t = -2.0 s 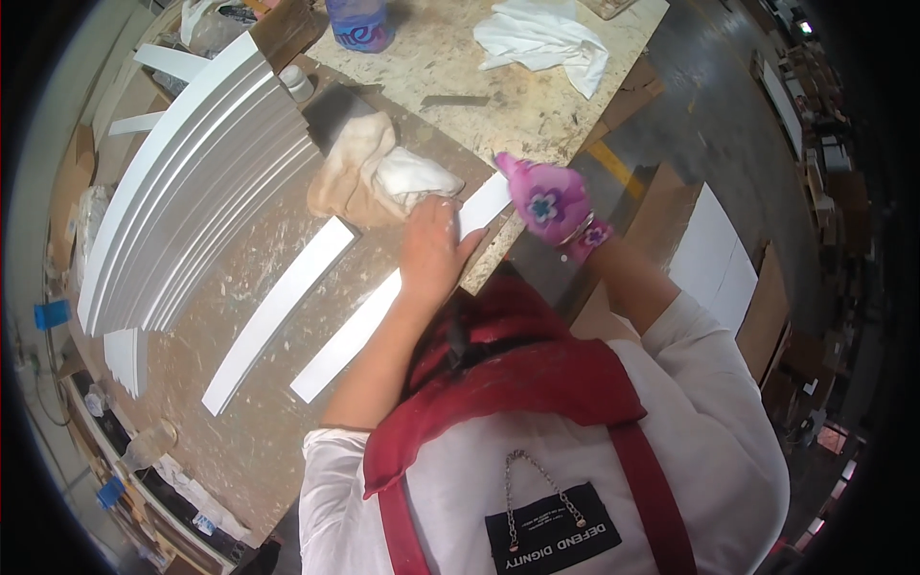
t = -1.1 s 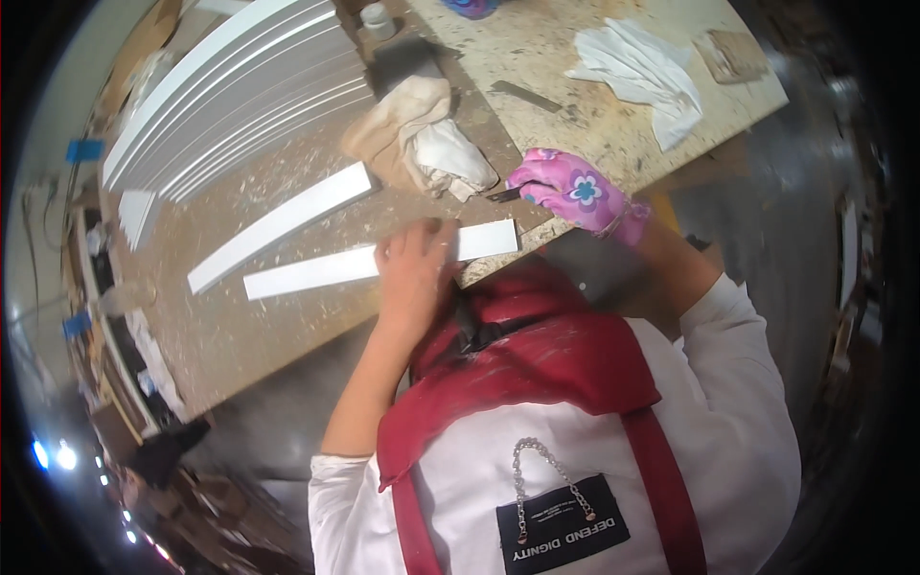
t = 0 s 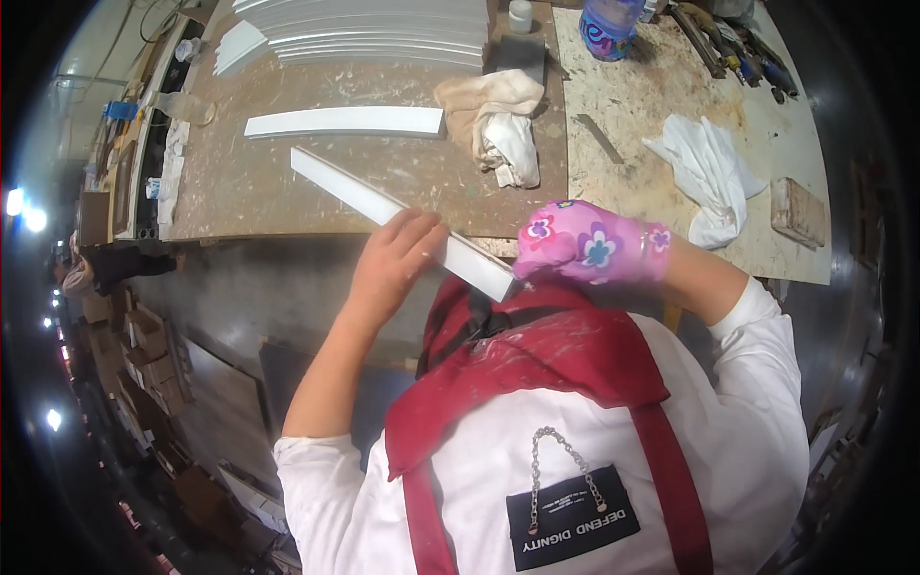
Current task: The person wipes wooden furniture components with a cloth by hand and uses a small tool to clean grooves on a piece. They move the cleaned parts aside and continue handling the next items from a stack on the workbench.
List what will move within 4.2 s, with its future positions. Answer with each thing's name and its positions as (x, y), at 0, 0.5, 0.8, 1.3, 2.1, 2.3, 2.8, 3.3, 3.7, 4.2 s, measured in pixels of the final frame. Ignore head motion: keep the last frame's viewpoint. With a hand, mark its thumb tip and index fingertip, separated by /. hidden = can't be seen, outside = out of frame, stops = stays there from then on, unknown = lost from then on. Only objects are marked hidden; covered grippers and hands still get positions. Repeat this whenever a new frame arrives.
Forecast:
white grooved wooden strip: (398, 218) (401, 206) (409, 203) (412, 202) (412, 185) (420, 177) (423, 178) (424, 178) (422, 177) (423, 189)
small black blade tool: (518, 229) (552, 234) (547, 200) (567, 202) (595, 205) (588, 199) (588, 221) (580, 199) (519, 184) (510, 212)
left hand: (427, 260)/(442, 227) (431, 244)/(448, 209) (440, 238)/(460, 203) (440, 240)/(461, 202) (456, 214)/(470, 184) (473, 212)/(482, 174) (512, 223)/(531, 192) (500, 228)/(522, 193) (483, 214)/(486, 173) (473, 230)/(482, 194)
right hand: (543, 264)/(512, 269) (579, 237)/(552, 228) (569, 211)/(555, 197) (550, 256)/(551, 252) (595, 205)/(586, 211) (590, 196)/(580, 200) (588, 213)/(581, 211) (588, 205)/(581, 193) (537, 185)/(522, 175) (526, 203)/(514, 198)

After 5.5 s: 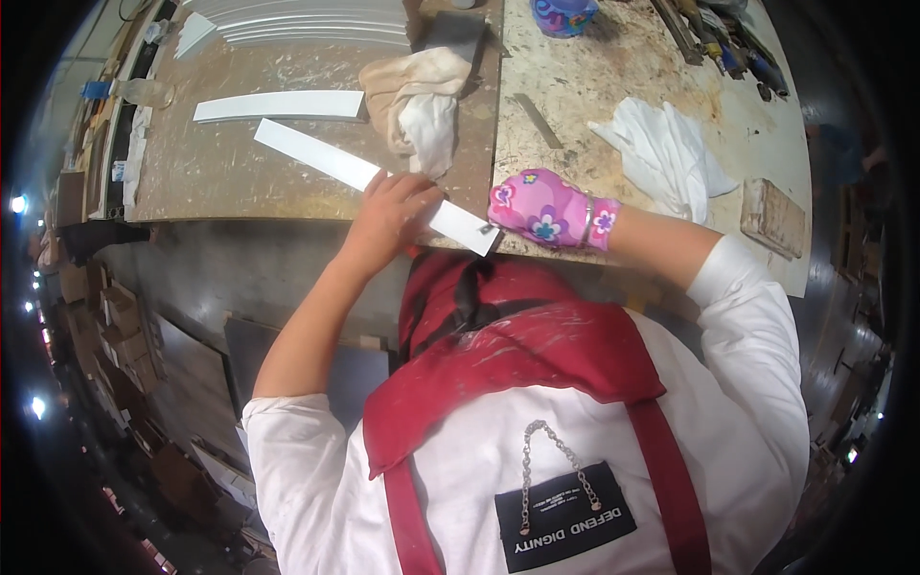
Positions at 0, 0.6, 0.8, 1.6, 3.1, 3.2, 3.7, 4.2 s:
small black blade tool: (490, 227) (486, 227) (493, 232) (489, 226) (529, 211) (536, 230) (544, 211) hidden
left hand: (417, 224)/(437, 194) (422, 223)/(442, 192) (421, 225)/(441, 193) (427, 220)/(444, 192) (436, 231)/(446, 187) (447, 237)/(453, 190) (460, 250)/(477, 214) (400, 202)/(406, 160)
right hand: (507, 217)/(502, 214) (505, 221)/(504, 219) (508, 222)/(508, 220) (511, 222)/(509, 218) (538, 222)/(543, 220) (536, 228)/(542, 233) (544, 208)/(545, 213) (553, 225)/(561, 222)

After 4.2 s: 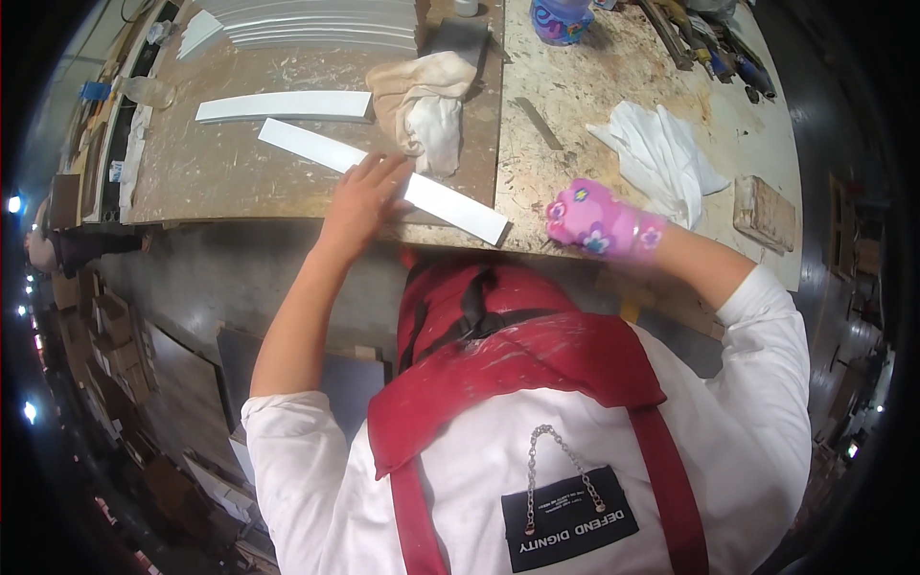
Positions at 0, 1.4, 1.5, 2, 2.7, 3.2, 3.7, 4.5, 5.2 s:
white grooved wooden strip: (384, 175) (318, 168) (301, 168) (266, 177) (259, 151) (269, 160) (232, 168) (249, 178) (222, 184)
stained beige cloth: (423, 106) (423, 106) (423, 106) (414, 84) (452, 146) (507, 171) (354, 136) (423, 154) (299, 125)
left hand: (403, 203)/(410, 161) (334, 189)/(344, 149) (320, 189)/(329, 150) (283, 197)/(289, 158) (288, 168)/(288, 147) (282, 171)/(287, 150) (238, 178)/(253, 162) (244, 171)/(260, 175) (285, 165)/(297, 180)
right hand: (554, 224)/(561, 221) (460, 152)/(463, 124) (470, 143)/(466, 129) (414, 121)/(435, 83) (448, 194)/(463, 155) (512, 205)/(532, 176) (312, 141)/(324, 127) (431, 197)/(456, 200) (317, 155)/(317, 125)

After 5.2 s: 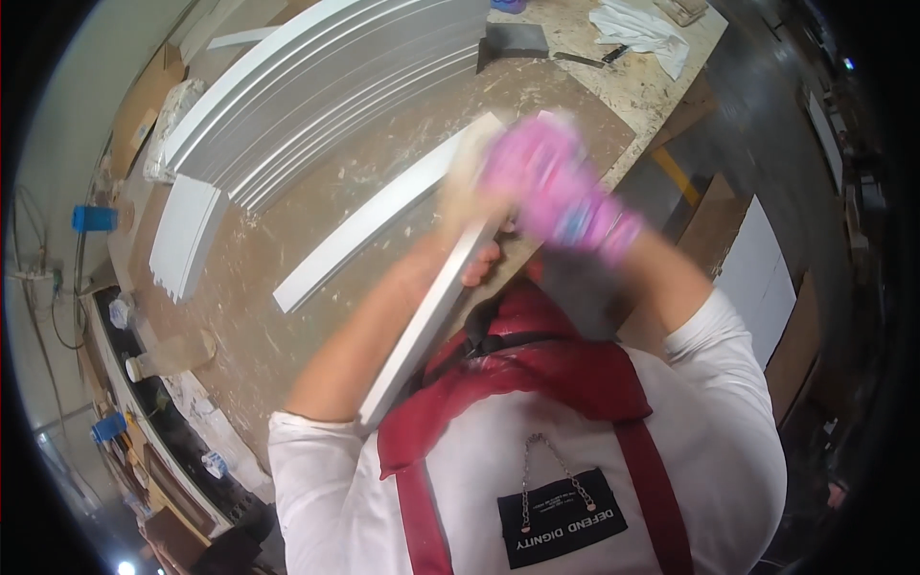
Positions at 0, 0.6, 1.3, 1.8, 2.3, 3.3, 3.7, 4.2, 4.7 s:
white grooved wooden strip: (434, 305) (431, 284) (408, 250) (458, 220) (448, 218) (382, 291) (373, 306) (348, 313) (332, 320)
stained beige cloth: (486, 165) (548, 179) (456, 132) (391, 297) (576, 90) (326, 297) (239, 354) (316, 250) (474, 185)
left hand: (478, 228)/(497, 232) (394, 259)/(438, 291) (342, 308)/(356, 289) (389, 322)/(384, 299) (362, 320)/(364, 308) (335, 345)/(342, 331) (326, 356)/(336, 341) (308, 358)/(323, 342) (300, 367)/(285, 362)
right hand: (521, 177)/(495, 157) (574, 211)/(543, 168) (488, 150)/(476, 90) (423, 310)/(382, 279) (587, 87)/(583, 78) (345, 302)/(330, 274) (253, 352)/(261, 343) (332, 240)/(328, 228) (514, 171)/(497, 143)

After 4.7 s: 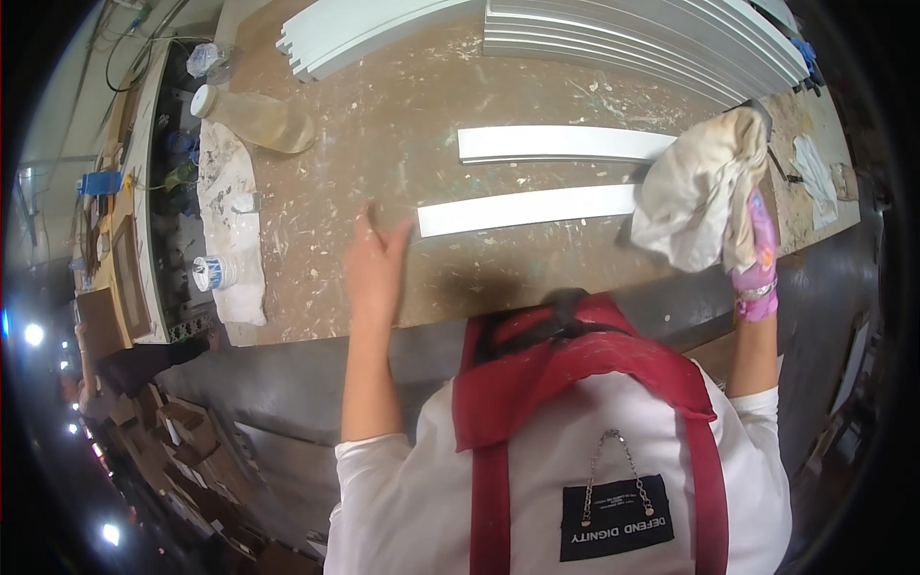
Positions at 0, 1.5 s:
stained beige cloth: (699, 190) (518, 259)
clear plastic bottle with white cap: (259, 119) (293, 119)
left hand: (413, 225)/(388, 211) (314, 136)/(279, 104)
right hand: (736, 207)/(729, 176) (537, 269)/(523, 237)

